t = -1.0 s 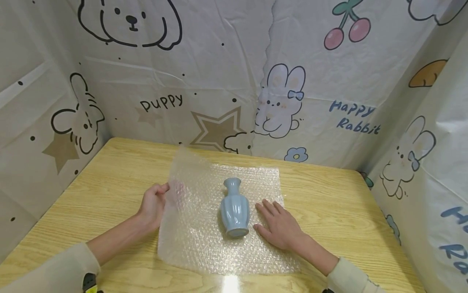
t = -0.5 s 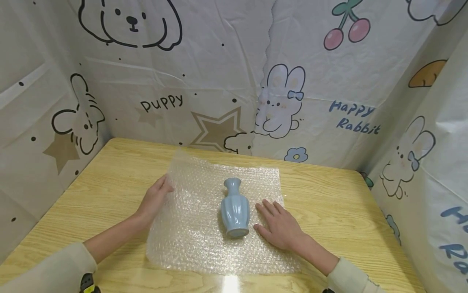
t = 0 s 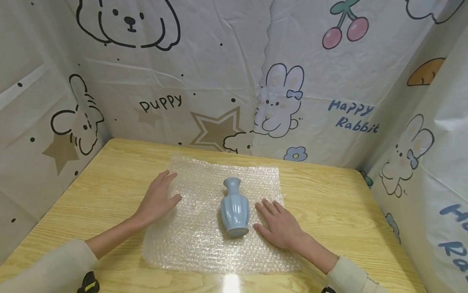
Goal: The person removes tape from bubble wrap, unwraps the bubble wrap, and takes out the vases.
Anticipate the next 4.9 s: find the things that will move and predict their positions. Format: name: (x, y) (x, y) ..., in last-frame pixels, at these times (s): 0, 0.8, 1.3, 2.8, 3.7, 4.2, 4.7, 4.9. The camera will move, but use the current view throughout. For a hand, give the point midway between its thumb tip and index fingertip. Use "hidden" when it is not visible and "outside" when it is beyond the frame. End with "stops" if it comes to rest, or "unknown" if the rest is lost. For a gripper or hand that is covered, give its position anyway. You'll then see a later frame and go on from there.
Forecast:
left hand: (175, 182) (203, 189) (215, 191) (230, 196) (234, 201) (236, 202) (232, 204) (232, 206)

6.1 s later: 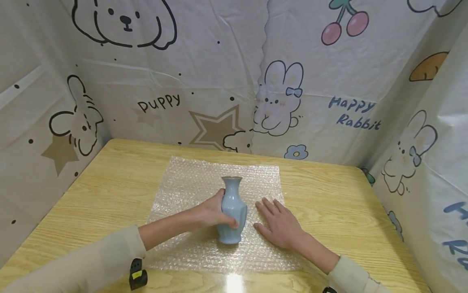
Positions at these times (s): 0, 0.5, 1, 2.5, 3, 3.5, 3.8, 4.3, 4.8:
light blue ceramic vase: (231, 212) (226, 198) (219, 185) (207, 152) (205, 149) (205, 147) (207, 145) (210, 144) (213, 144)
left hand: (230, 207) (225, 196) (217, 182) (204, 150) (203, 148) (202, 145) (203, 143) (206, 142) (208, 142)

